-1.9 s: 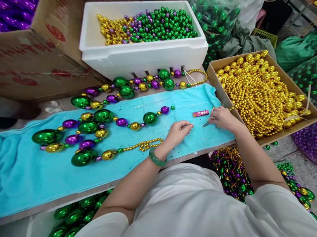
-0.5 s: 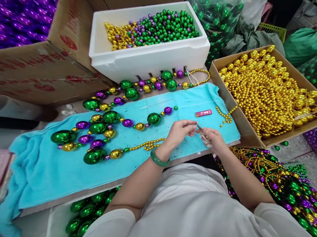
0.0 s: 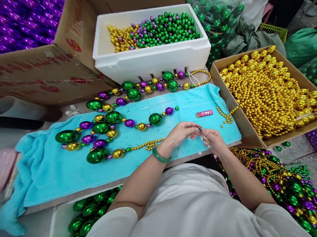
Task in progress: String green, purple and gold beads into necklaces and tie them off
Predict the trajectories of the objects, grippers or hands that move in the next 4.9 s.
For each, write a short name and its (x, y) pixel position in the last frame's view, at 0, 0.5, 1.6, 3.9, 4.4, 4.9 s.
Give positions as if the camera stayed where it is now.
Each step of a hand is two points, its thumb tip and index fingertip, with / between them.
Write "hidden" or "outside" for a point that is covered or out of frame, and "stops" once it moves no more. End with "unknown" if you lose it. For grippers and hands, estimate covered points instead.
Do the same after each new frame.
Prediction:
green, purple and gold bead necklace: (101, 128) (100, 128) (90, 131) (154, 106) (133, 127) (134, 146)
small thread snips: (204, 135) (203, 135) hidden (200, 145) stops
left hand: (199, 130)/(201, 128) (198, 129)/(198, 131) (184, 133)/(187, 131) unknown
right hand: (203, 129)/(199, 136) (202, 129)/(199, 136) (189, 124)/(189, 128) unknown

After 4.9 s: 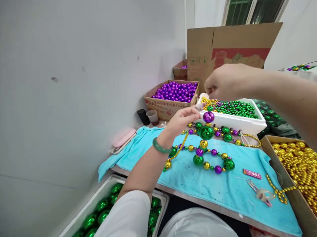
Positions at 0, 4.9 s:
green, purple and gold bead necklace: (207, 161) (185, 140)
left hand: (200, 116)/(199, 118) (187, 107)/(183, 111)
right hand: (211, 64)/(211, 82) (242, 75)/(236, 79)

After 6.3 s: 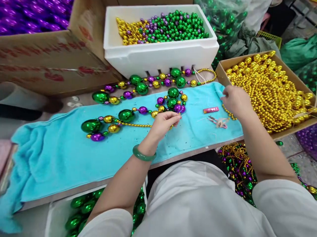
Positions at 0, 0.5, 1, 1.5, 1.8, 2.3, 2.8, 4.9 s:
green, purple and gold bead necklace: (126, 117) (133, 115) (137, 112) (135, 113) (134, 112) (131, 114) (133, 115) hidden
small thread snips: (218, 122) (217, 124) (207, 113) (191, 123) (190, 122) (205, 112) (209, 113) (210, 119)
left hand: (183, 117)/(181, 119) (171, 112)/(170, 112) (172, 111)/(170, 111) (179, 110)/(176, 113) (179, 115)/(176, 118) (175, 115)/(173, 117) (172, 118)/(171, 120) unknown
right hand: (223, 98)/(222, 96) (217, 123)/(220, 125) (206, 117)/(205, 114) (190, 116)/(184, 123) (188, 115)/(184, 123) (202, 112)/(200, 113) (191, 114)/(186, 114) unknown

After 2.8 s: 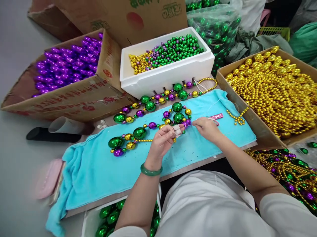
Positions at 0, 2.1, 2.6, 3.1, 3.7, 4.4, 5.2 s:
green, purple and gold bead necklace: (140, 133) hidden hidden (140, 121) (145, 119) (150, 116) (147, 118)

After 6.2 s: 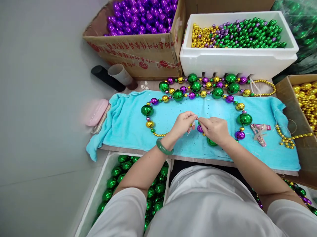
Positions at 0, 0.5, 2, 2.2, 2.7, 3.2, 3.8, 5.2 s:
left hand: (197, 116)/(197, 120) (200, 127)/(200, 124) (199, 124)/(196, 126) (198, 128)/(196, 129) (198, 127)/(197, 128) (193, 125)/(194, 127) (196, 122)/(195, 124) (195, 125)/(193, 129)
right hand: (201, 124)/(198, 122) (203, 124)/(202, 124) (204, 122)/(200, 122) (195, 121)/(192, 121) (195, 129)/(195, 128) (204, 118)/(207, 118) (205, 118)/(210, 117) (202, 119)/(206, 118)

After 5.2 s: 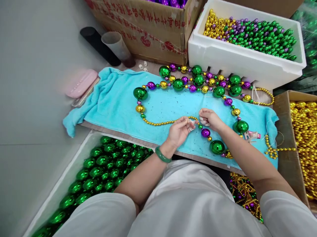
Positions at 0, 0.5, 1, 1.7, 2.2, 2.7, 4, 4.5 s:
left hand: (189, 120)/(187, 124) (193, 122)/(190, 125) (198, 124)/(193, 128) (197, 128)/(197, 130) (193, 122)/(192, 125) (197, 122)/(192, 128) (203, 133)/(203, 136) (190, 120)/(189, 124)
right hand: (198, 115)/(202, 115) (198, 117)/(202, 117) (200, 117)/(204, 117) (201, 119)/(204, 121) (206, 115)/(209, 116) (203, 115)/(208, 115) (204, 113)/(212, 117) (203, 119)/(207, 120)

